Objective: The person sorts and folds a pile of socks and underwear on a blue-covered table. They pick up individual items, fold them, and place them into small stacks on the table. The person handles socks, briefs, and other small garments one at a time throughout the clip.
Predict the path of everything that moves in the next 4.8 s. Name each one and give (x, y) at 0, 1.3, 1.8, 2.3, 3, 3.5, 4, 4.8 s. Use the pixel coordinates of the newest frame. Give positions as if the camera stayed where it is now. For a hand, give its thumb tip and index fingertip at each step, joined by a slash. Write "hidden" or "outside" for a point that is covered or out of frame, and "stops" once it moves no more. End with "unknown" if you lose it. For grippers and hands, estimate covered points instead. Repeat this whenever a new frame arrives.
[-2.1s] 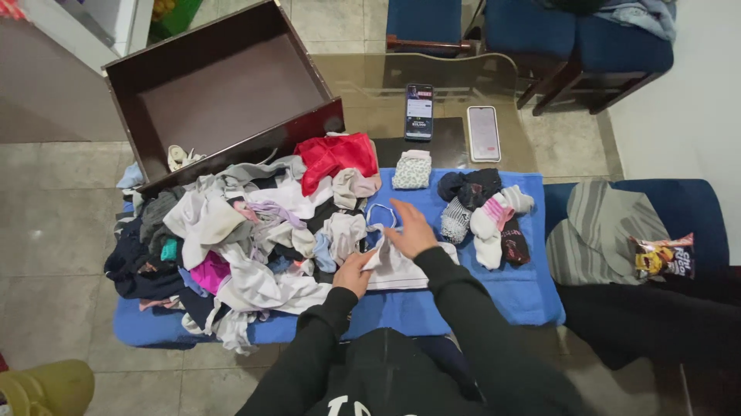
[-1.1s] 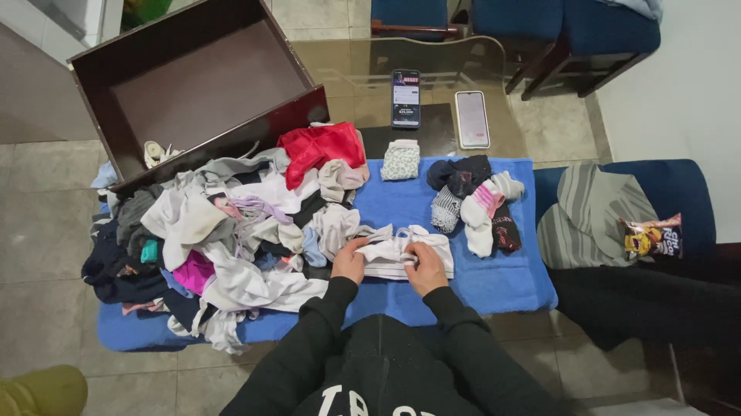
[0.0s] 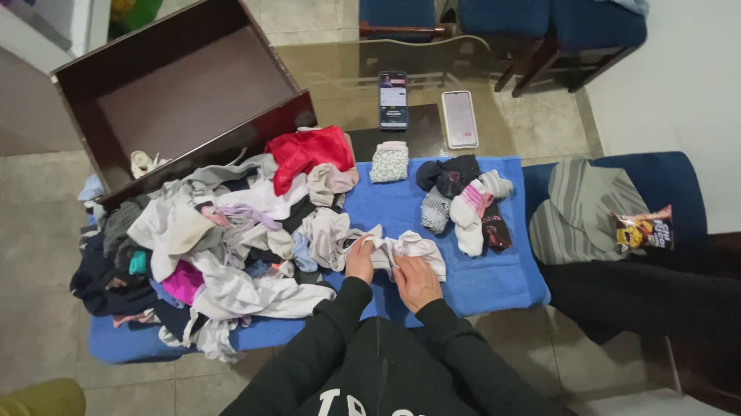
white strappy bra top: (394, 252) (408, 257) (387, 222) (376, 216) (373, 221) (370, 219) (375, 217) (372, 195)
left hand: (372, 241)/(372, 234) (400, 255)/(383, 233) (367, 205)/(359, 202) (370, 210)/(367, 196) (372, 206)/(367, 204) (365, 205)/(362, 200) (370, 199)/(366, 193) (368, 196)/(356, 187)
right hand: (395, 271)/(395, 260) (416, 256)/(423, 247) (403, 202)/(408, 204) (388, 216)/(391, 211) (378, 211)/(379, 208) (374, 209)/(384, 205) (376, 205)/(388, 210) (380, 180)/(392, 174)

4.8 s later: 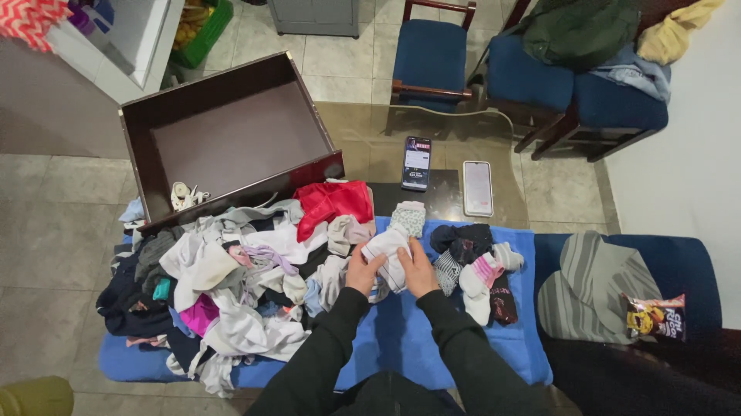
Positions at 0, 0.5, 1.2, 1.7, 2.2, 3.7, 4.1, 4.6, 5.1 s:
white strappy bra top: (388, 253) (400, 248) (400, 250) (395, 247) (387, 212) (373, 164) stops
left hand: (384, 253)/(373, 241) (383, 248)/(381, 249) (380, 249)/(378, 245) (381, 252)/(384, 250) (352, 267)/(352, 262) (360, 240)/(359, 218) (357, 251)/(355, 237) (328, 271)/(333, 263) (294, 284)/(288, 257)
right hand: (398, 244)/(410, 236) (412, 237)/(408, 232) (398, 246)/(405, 235) (375, 260)/(391, 242) (375, 224)/(390, 209) (365, 190)/(368, 167) (343, 213)/(345, 198) (335, 255)/(338, 243) (330, 267)/(328, 248)

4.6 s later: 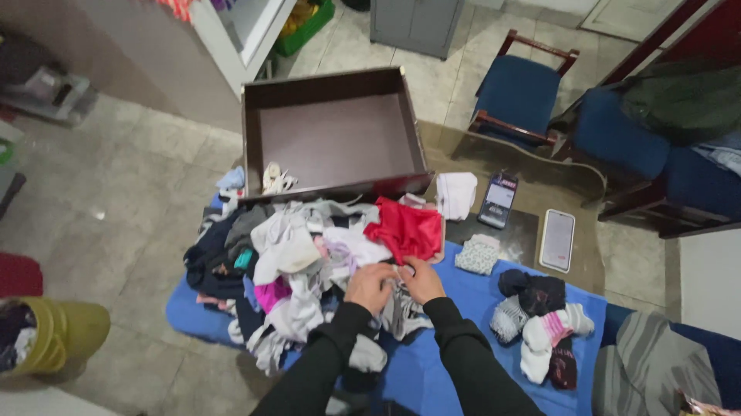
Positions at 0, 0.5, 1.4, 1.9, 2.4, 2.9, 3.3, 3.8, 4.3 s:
long white sock: (357, 246) (357, 246) (341, 244) (366, 238) (380, 262) (369, 271) (373, 263) (362, 273) (415, 292)
left hand: (390, 283)/(396, 277) (355, 287)/(356, 260) (336, 277)/(328, 266) (338, 273)/(333, 271) (335, 253)/(344, 242) (355, 254)/(347, 247) (338, 261)/(323, 249) (309, 253)/(296, 236) (405, 261)/(414, 243)
right hand: (399, 269)/(402, 258) (396, 281)/(398, 262) (358, 255)/(354, 244) (392, 253)/(390, 238) (406, 271)/(403, 262) (401, 293)/(396, 273) (408, 266)/(416, 263) (427, 272)/(430, 257) (431, 309)/(447, 258)

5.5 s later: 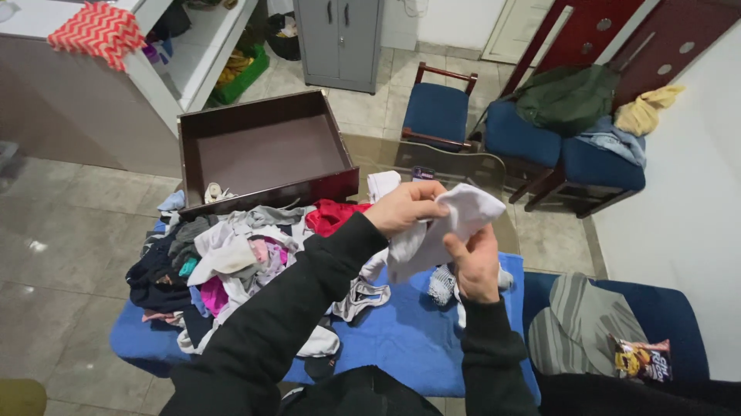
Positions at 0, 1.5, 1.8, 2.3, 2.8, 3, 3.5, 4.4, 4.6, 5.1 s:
long white sock: (440, 228) (440, 242) (430, 241) (437, 246) (431, 234) (433, 234) (436, 249) (436, 214) (434, 216) (435, 220)
left hand: (448, 210)/(449, 203) (431, 211)/(440, 193) (422, 213)/(443, 196) (440, 211)/(449, 191) (436, 200)/(430, 200) (444, 207)/(436, 207) (459, 234)/(452, 219) (426, 192)/(468, 145) (428, 188)/(470, 153) (451, 189)/(462, 162)
right hand: (446, 239)/(468, 209) (438, 238)/(435, 235) (435, 237)/(436, 233) (453, 233)/(449, 230) (447, 237)/(444, 230) (452, 238)/(445, 228) (451, 228)/(464, 222) (417, 251)/(454, 218) (425, 246)/(447, 221) (429, 249)/(442, 225)

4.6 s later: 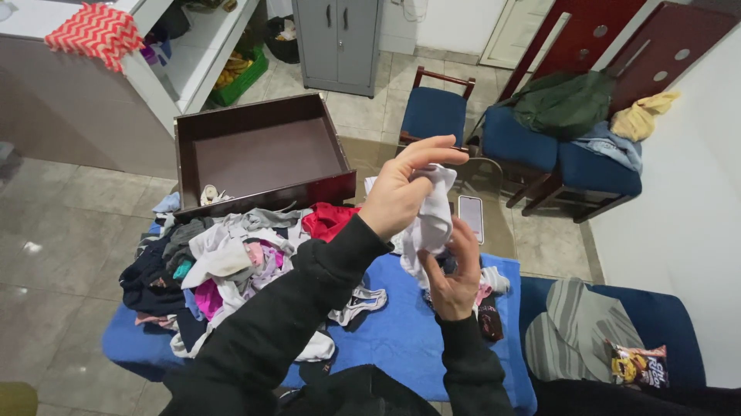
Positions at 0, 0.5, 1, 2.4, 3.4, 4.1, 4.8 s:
long white sock: (428, 220) (429, 224) (423, 213) (372, 228) (346, 285) (345, 290) (337, 287)
left hand: (422, 192)/(463, 156) (445, 192)/(456, 165) (414, 167)/(430, 140) (305, 176)/(293, 153) (295, 261)/(277, 255) (263, 251)/(257, 255) (274, 270)/(265, 256)
right hand: (419, 249)/(442, 225) (424, 252)/(436, 229) (388, 258)/(401, 253) (425, 278)/(433, 256) (406, 319)/(421, 319) (425, 320)/(428, 323) (407, 321)/(419, 308)

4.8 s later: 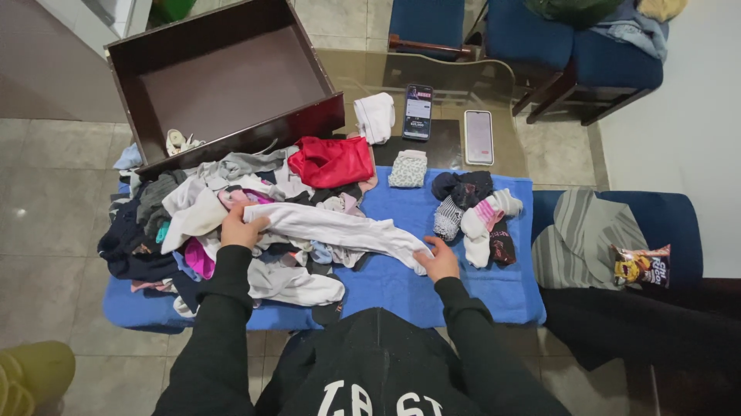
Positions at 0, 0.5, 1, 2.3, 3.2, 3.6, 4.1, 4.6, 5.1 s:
long white sock: (338, 229) (334, 225) (337, 234) (311, 240) (299, 265) stops
long white sock: (289, 284) (289, 284) (289, 284) (289, 284) (229, 291) (234, 275) (231, 282) (208, 275) (252, 267)
left hand: (267, 219)/(255, 205) (242, 215)/(246, 214) (250, 218)/(250, 201) (254, 199)/(251, 190) (239, 250)/(228, 248) (231, 240)/(222, 233) (238, 241)/(237, 231) (247, 242)/(210, 229) (231, 241)/(250, 222)
right hand: (414, 255)/(425, 240) (448, 253)/(437, 248) (450, 265)/(450, 255) (435, 253)/(435, 247) (323, 294)/(312, 285) (345, 278)/(339, 250) (306, 283)/(305, 274) (330, 221)/(341, 226) (409, 167)/(415, 176)

